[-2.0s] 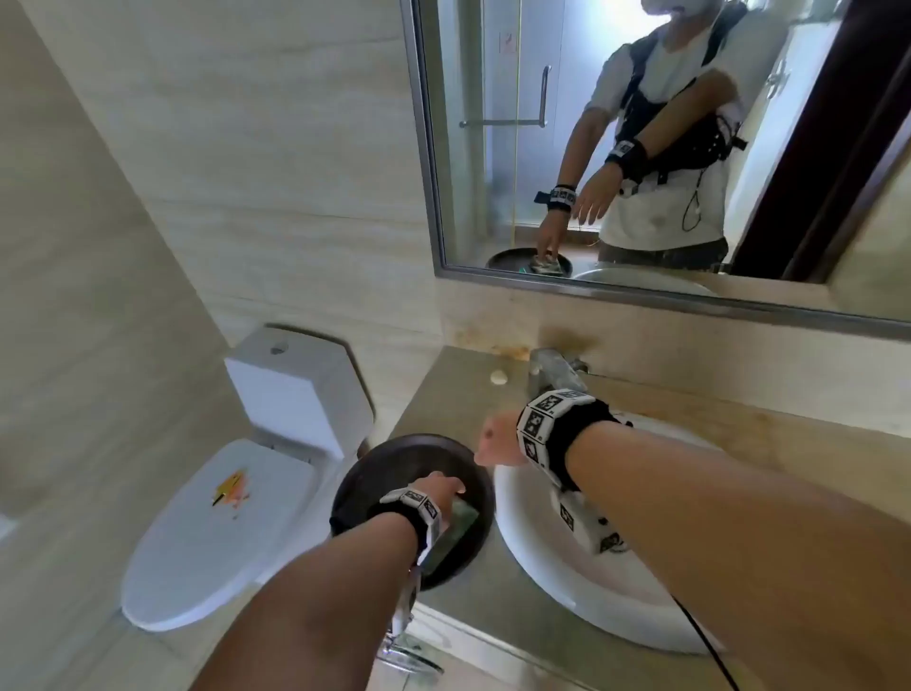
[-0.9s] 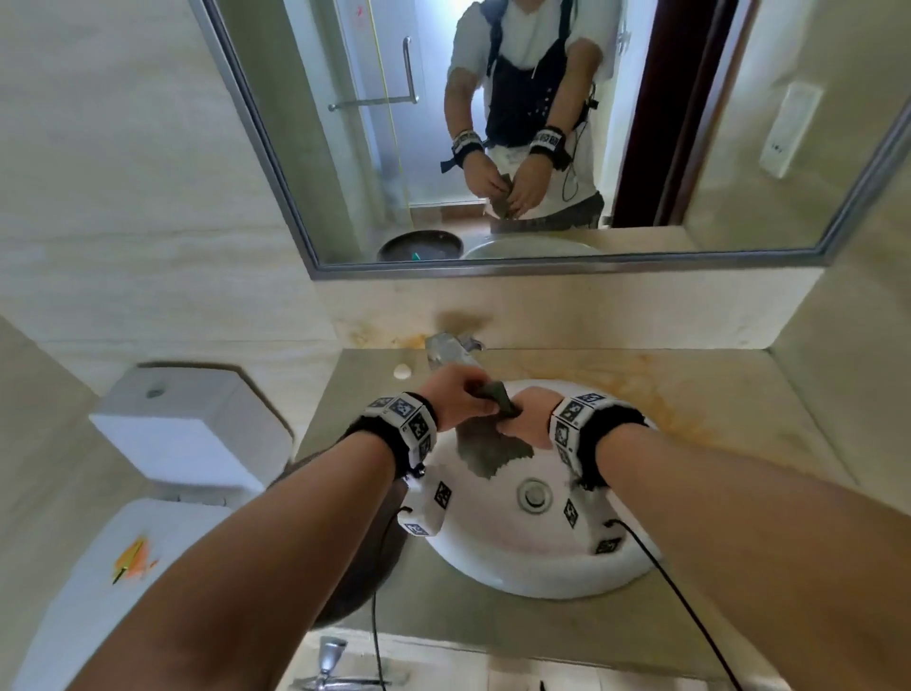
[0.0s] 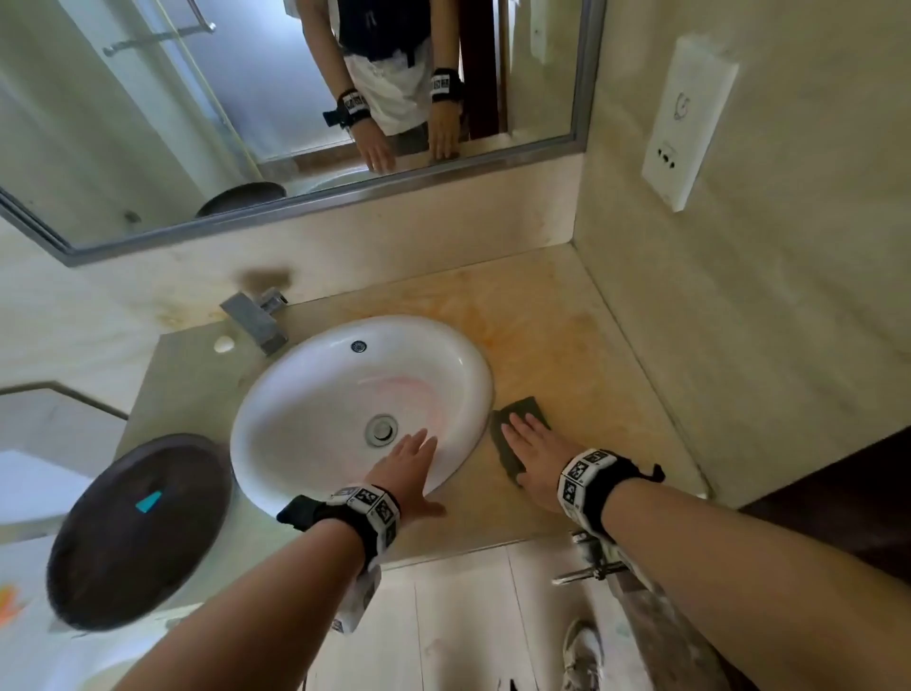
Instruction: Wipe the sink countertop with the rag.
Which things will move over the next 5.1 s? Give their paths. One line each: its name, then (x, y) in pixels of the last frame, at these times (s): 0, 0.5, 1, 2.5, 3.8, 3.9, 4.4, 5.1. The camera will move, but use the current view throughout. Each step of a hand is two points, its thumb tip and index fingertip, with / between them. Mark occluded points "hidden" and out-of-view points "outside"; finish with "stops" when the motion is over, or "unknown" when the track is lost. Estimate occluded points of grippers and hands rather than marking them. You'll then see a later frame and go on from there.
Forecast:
dark green rag: (518, 435) (403, 516) (404, 519) (559, 472) (548, 482) (503, 494) (537, 480) (532, 471)
left hand: (447, 508)/(432, 430) (359, 587)/(357, 485) (345, 571)/(348, 493) (457, 548)/(463, 485) (453, 550)/(461, 488) (456, 545)/(462, 485) (457, 546)/(461, 488) (478, 529)/(477, 482)
right hand: (517, 469)/(507, 419) (395, 583)/(388, 528) (410, 551)/(390, 512) (556, 514)/(545, 466) (535, 535)/(528, 485) (496, 543)/(482, 498) (529, 534)/(520, 478) (530, 512)/(513, 469)

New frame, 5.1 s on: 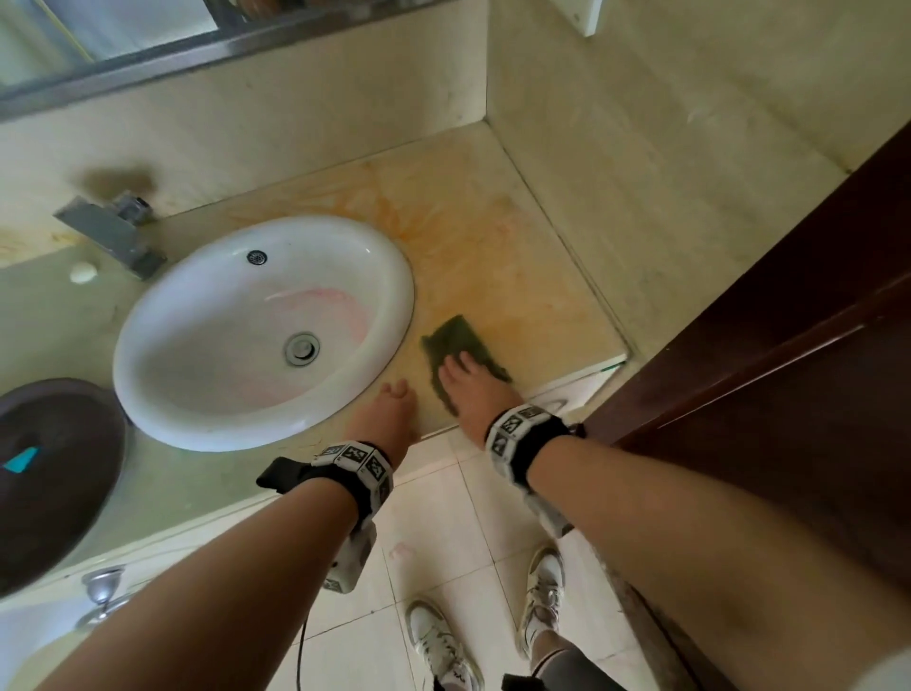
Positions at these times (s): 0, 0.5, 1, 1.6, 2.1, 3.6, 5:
dark green rag: (461, 358) (524, 334) (438, 366) (449, 330) (515, 333) (561, 329) (489, 313)
left hand: (412, 423)/(407, 379) (415, 423)/(407, 375) (407, 401)/(411, 367) (442, 357)/(440, 323) (495, 368)/(511, 332) (555, 353)/(559, 350) (442, 368)/(402, 300)
right hand: (462, 397)/(442, 359) (515, 379)/(508, 336) (450, 408)/(420, 369) (492, 412)/(487, 378) (536, 393)/(539, 398) (566, 345)/(566, 334) (450, 349)/(466, 305)

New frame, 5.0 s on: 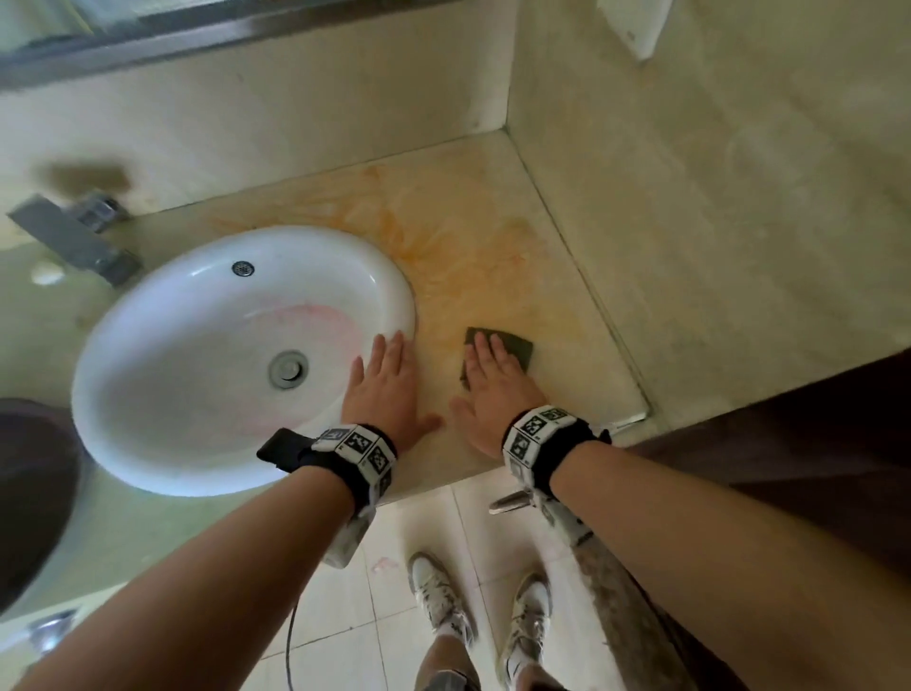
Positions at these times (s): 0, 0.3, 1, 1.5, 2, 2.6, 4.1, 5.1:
dark green rag: (498, 356) (539, 380) (447, 351) (442, 312) (439, 298) (441, 305) (369, 218) (418, 299)
left hand: (442, 414)/(402, 334) (439, 416)/(404, 329) (434, 377)/(401, 302) (435, 391)/(402, 303) (429, 395)/(405, 301) (454, 345)/(459, 305) (382, 250)/(389, 225) (411, 280)/(417, 272)
right hand: (453, 394)/(473, 343) (503, 425)/(514, 371) (422, 394)/(418, 344) (424, 350)/(419, 300) (414, 339)/(416, 287) (466, 372)/(460, 316) (392, 287)/(401, 248) (425, 288)/(414, 259)

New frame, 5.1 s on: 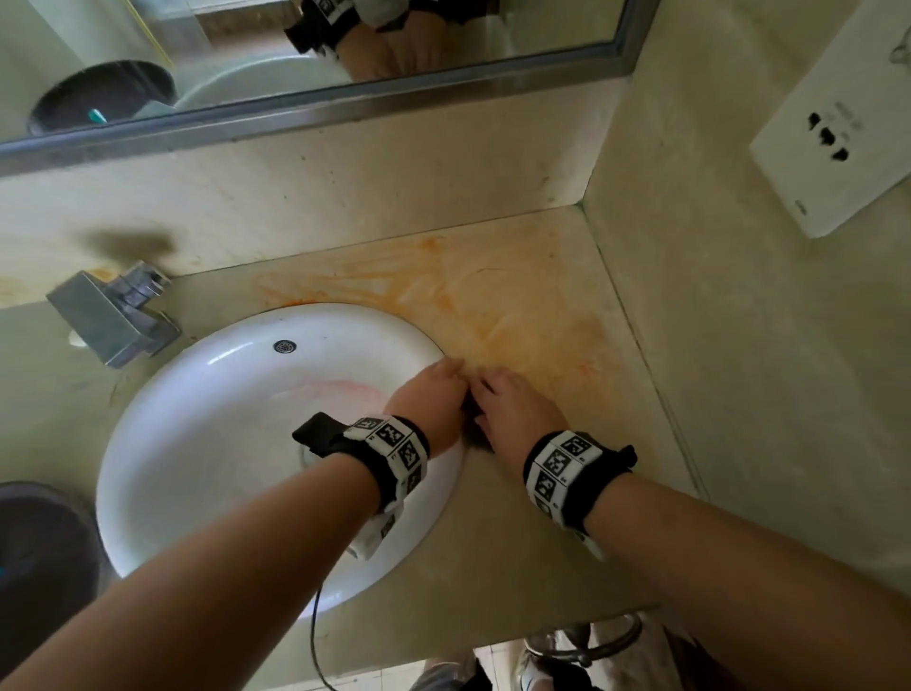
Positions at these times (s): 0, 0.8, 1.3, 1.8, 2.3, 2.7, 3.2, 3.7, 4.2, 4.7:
dark green rag: (473, 416) (522, 448) (539, 370) (573, 461) (560, 432) (624, 492) (543, 415) (592, 370) (558, 522) (598, 484)
left hand: (468, 398)/(473, 382) (481, 427)/(465, 361) (498, 470)/(473, 369) (535, 480)/(502, 376) (536, 485)/(506, 376) (538, 487)/(508, 376) (535, 484)/(506, 374) (531, 471)/(506, 375) (556, 494)/(562, 469) (580, 477)/(581, 462)
right hand: (481, 406)/(471, 367) (505, 483)/(505, 418) (507, 403)/(533, 343) (565, 480)/(559, 422) (564, 426)/(565, 411) (627, 486)/(628, 463) (544, 414)/(551, 398) (601, 367)/(611, 350) (566, 511)/(571, 490) (627, 487)/(632, 485)

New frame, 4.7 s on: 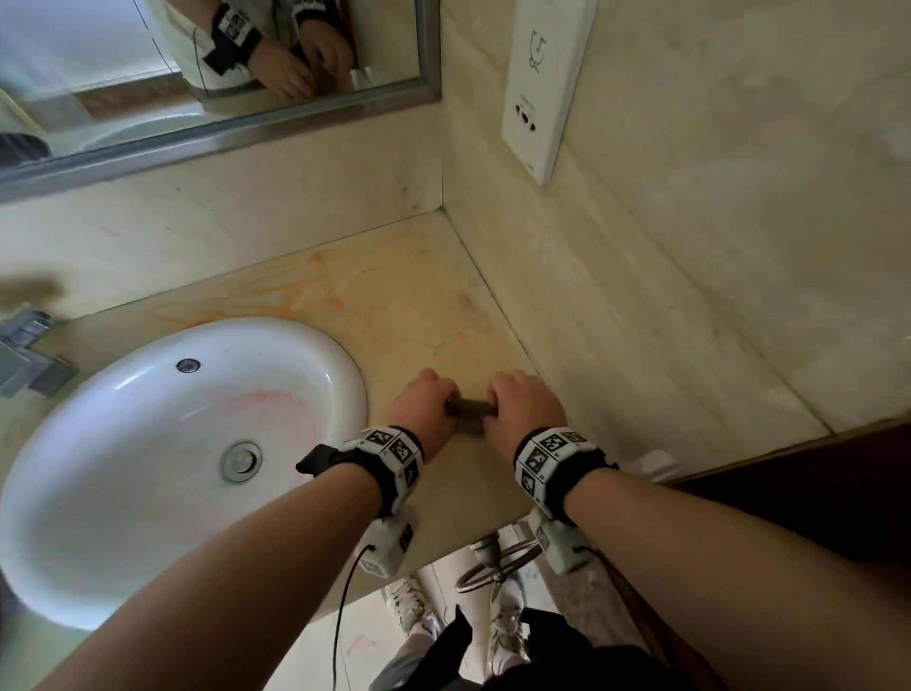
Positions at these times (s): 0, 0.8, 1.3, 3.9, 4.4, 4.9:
dark green rag: (471, 413) (479, 419) (518, 404) (361, 345) (358, 333) (355, 325)
left hand: (457, 411)/(457, 401) (463, 423)/(473, 419) (434, 414)/(458, 396) unknown
right hand: (493, 410)/(494, 405) (491, 428)/(485, 405) (511, 428)/(525, 386) (363, 356)/(356, 322) unknown

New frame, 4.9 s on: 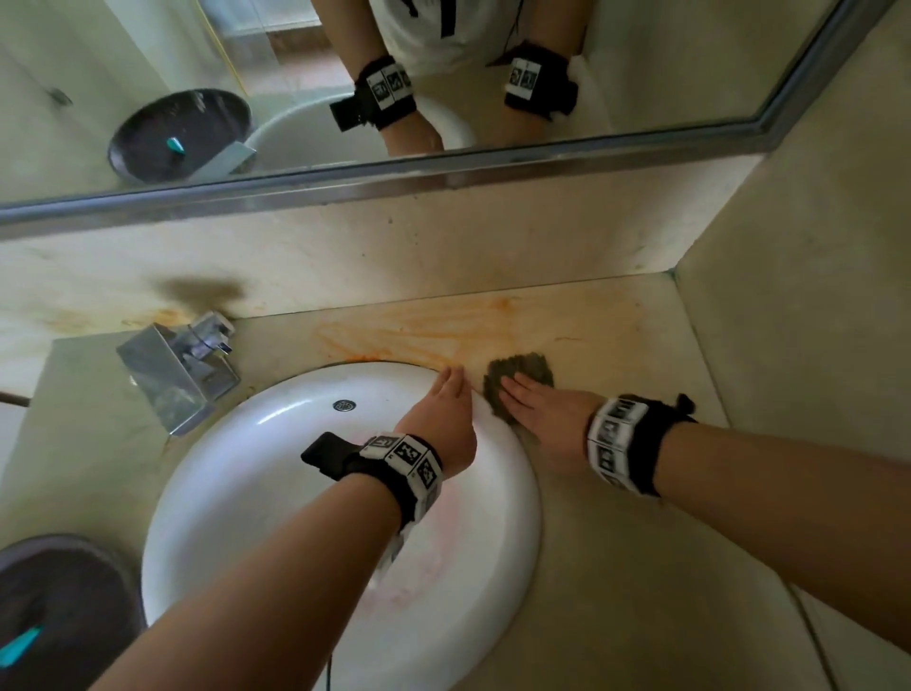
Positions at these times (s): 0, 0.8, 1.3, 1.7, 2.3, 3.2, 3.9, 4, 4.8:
dark green rag: (517, 382) (470, 344) (504, 370) (443, 341) (384, 327) (302, 347) (313, 344) (297, 346) (453, 345)
left hand: (462, 416)/(462, 367) (461, 407)/(469, 352) (476, 403)/(482, 356) (425, 392)/(434, 345) (389, 368)/(389, 326) (340, 391)/(311, 343) (343, 391)/(324, 340) (334, 391)/(308, 343) (444, 405)/(480, 358)
right hand: (557, 473)/(532, 441) (482, 395)/(454, 362) (529, 405)/(481, 382) (470, 368)/(432, 360) (412, 375)/(383, 359) (396, 399)/(386, 358) (406, 407)/(392, 358) (404, 408)/(391, 357) (479, 372)/(474, 371)

